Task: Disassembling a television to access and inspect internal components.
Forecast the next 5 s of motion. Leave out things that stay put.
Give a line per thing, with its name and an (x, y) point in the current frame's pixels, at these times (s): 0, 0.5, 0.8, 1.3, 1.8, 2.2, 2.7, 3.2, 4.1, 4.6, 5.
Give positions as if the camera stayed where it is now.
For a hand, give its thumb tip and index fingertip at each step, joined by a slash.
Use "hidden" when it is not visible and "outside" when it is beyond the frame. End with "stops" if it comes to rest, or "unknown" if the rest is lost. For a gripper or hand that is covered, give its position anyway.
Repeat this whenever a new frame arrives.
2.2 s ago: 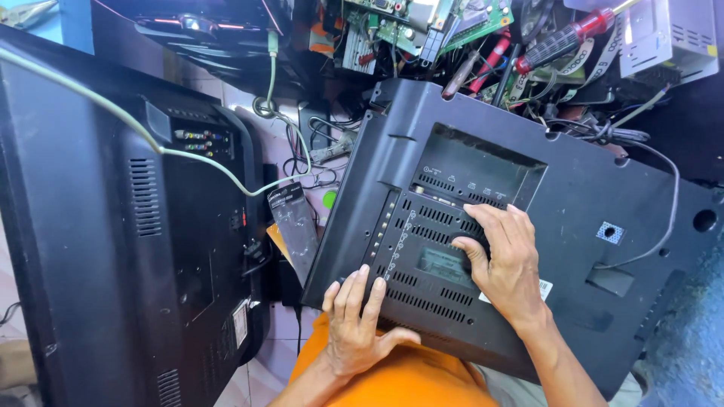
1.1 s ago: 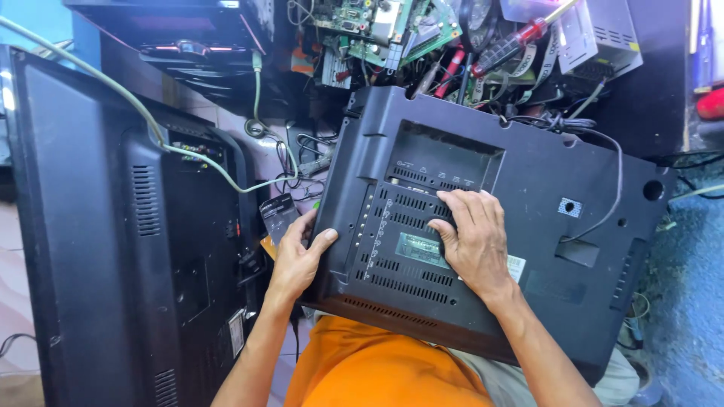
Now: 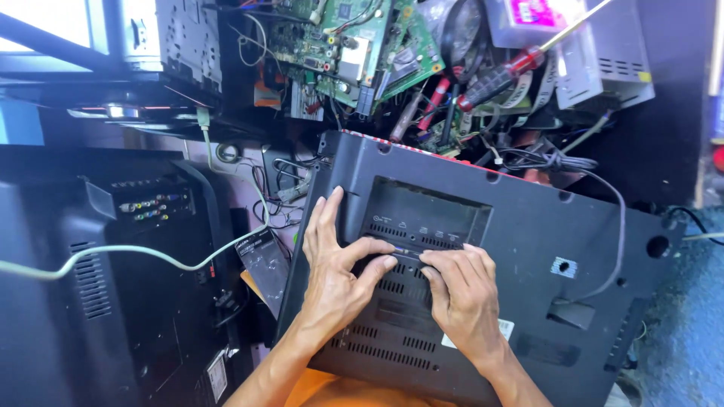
black flat-screen television with white label on its back cover: (481, 283) (469, 274) (470, 270) (472, 261) (480, 283) (475, 284) (468, 286) (463, 280) (453, 254) (443, 249) (443, 247)
left hand: (392, 263)/(391, 247) (391, 258)/(391, 246) (391, 259)/(391, 244) (386, 262)/(398, 240) (413, 281)/(418, 257) (428, 296)/(430, 275) (430, 294)/(430, 272) (438, 304)/(432, 271) (567, 248)/(568, 172) (587, 214)/(555, 167) (596, 227)/(560, 173)
right hand: (427, 270)/(423, 258) (422, 269)/(417, 255) (415, 278)/(419, 255) (419, 332)/(429, 323) (407, 401)/(385, 392) (409, 394)/(383, 395) (420, 400)/(393, 393) (417, 389)/(396, 392) (452, 383)/(450, 378) (435, 377)/(443, 387) (432, 375)/(435, 379)

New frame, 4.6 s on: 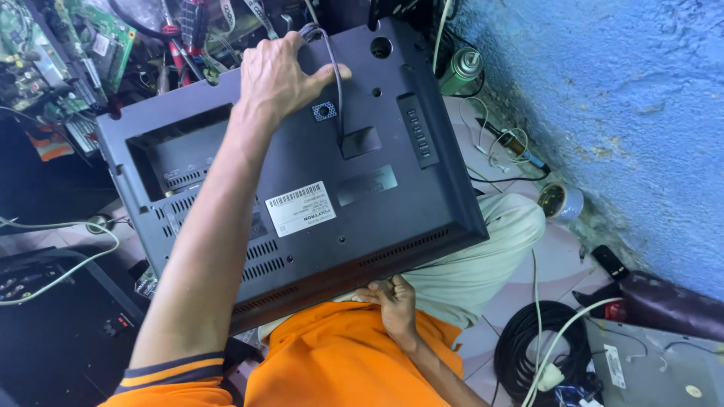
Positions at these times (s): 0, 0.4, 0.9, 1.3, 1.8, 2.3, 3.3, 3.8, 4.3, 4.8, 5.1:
black flat-screen television with white label on its back cover: (277, 175) (275, 173) (268, 169) (263, 175) (264, 173) (268, 170) (307, 172) (317, 172) stops
left hand: (343, 68)/(297, 51) (353, 72)/(300, 52) (340, 63)/(297, 43) (364, 80)/(315, 42) (365, 77)/(318, 41) (365, 74)/(319, 32) (277, 336)/(278, 327) (289, 333)/(279, 331) (228, 353)/(234, 353) (217, 351)/(226, 345) (231, 346)/(230, 337)
right hand: (375, 285)/(386, 289) (372, 286)/(377, 287) (387, 270)/(392, 278) (472, 239)/(456, 241) (482, 234)/(461, 239) (481, 228)/(466, 234) (370, 306)/(366, 302) (311, 324)/(310, 318) (314, 323)/(314, 316) (253, 352)/(256, 340) (242, 351)/(251, 341)

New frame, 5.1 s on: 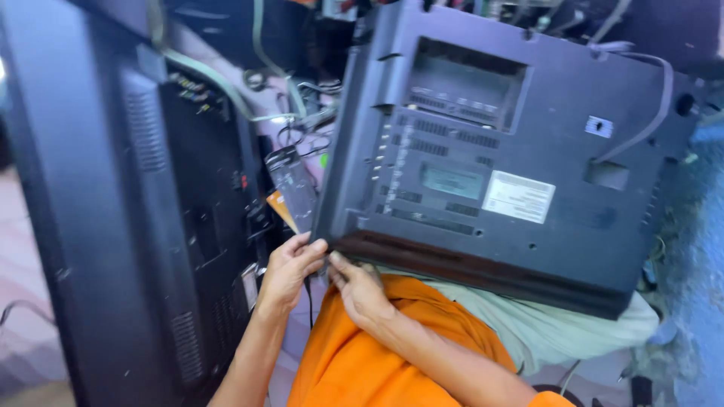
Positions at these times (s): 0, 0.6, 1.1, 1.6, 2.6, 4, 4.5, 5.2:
black flat-screen television with white label on its back cover: (515, 151) (510, 157) (484, 148) (481, 141) (486, 131) (476, 137) (501, 132) (482, 131)
left hand: (322, 245)/(316, 235) (322, 243)/(315, 231) (314, 257)/(337, 259) (464, 290)/(464, 287) (491, 288)/(491, 290) (598, 258)/(599, 238) (681, 234)/(666, 245) (643, 157)/(641, 152)
right hand: (330, 256)/(335, 252) (325, 260)/(335, 254) (540, 313)/(536, 311) (488, 298)/(492, 293) (546, 302)/(550, 299) (613, 266)/(604, 264) (621, 264)/(607, 263) (633, 199)/(630, 193)

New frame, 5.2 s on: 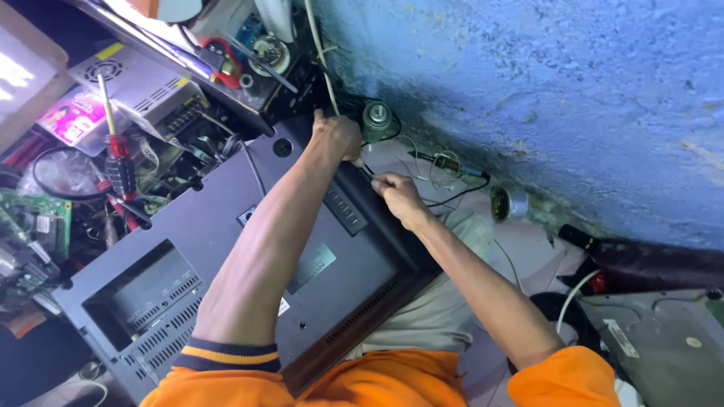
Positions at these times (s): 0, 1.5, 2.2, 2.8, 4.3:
black flat-screen television with white label on its back cover: (235, 266) (249, 269) (269, 258) (238, 293) (235, 285)
left hand: (347, 155)/(345, 152) (218, 151)/(221, 164) (43, 323)/(62, 320) (106, 325)/(125, 322) outside
right hand: (372, 182)/(370, 178) (331, 99)/(337, 103) (363, 100)/(371, 104) (40, 338)/(39, 337) (106, 324)/(106, 318)

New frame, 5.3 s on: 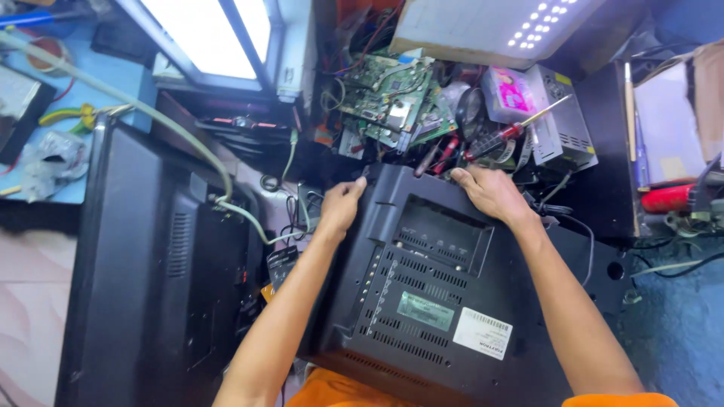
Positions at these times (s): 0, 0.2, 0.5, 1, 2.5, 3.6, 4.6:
black flat-screen television with white label on its back cover: (475, 287) (482, 294) (486, 292) (489, 261) (474, 235) (478, 236) (494, 233)
left hand: (364, 182)/(360, 188) (373, 170)/(371, 177) (373, 171)/(373, 179) (386, 168)/(377, 168) (377, 167)/(378, 172) (371, 167)/(370, 169) (365, 158)/(356, 150)
right hand: (456, 169)/(465, 189) (462, 182)/(471, 201) (459, 190)/(469, 203) (470, 218)/(470, 201) (512, 263)/(477, 230) (421, 230)/(419, 189) (426, 212)/(434, 176)

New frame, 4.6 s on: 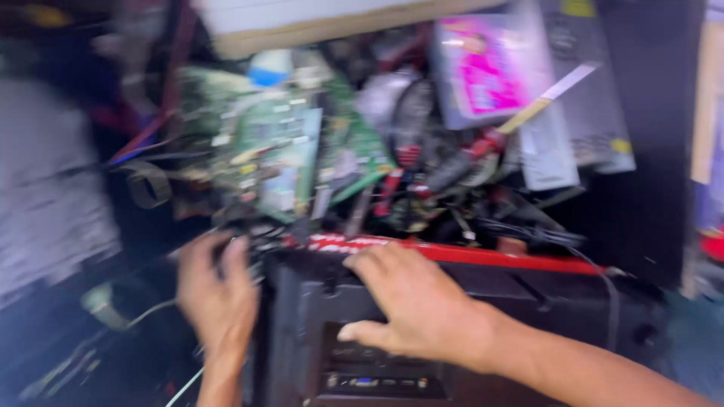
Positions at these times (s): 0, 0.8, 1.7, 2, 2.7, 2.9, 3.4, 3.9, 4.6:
black flat-screen television with white label on its back cover: (458, 356) (473, 355) (415, 336) (421, 326) (428, 339) (424, 348) (413, 359) (412, 356) (424, 377)
left hand: (248, 246)/(231, 234) (251, 258)/(263, 255) (287, 290)/(277, 255) (277, 285)/(273, 249) (269, 264)/(279, 272) (298, 298)/(268, 262) (290, 299)/(268, 271) (261, 357)/(269, 345) outside/(262, 401)
right hand: (353, 330)/(354, 261) (632, 365)/(638, 339) (337, 355)/(344, 255) (334, 350)/(331, 251) (330, 343)/(329, 251) (328, 340)/(327, 256) (316, 352)/(304, 259) (320, 349)/(302, 254) (258, 363)/(263, 351)

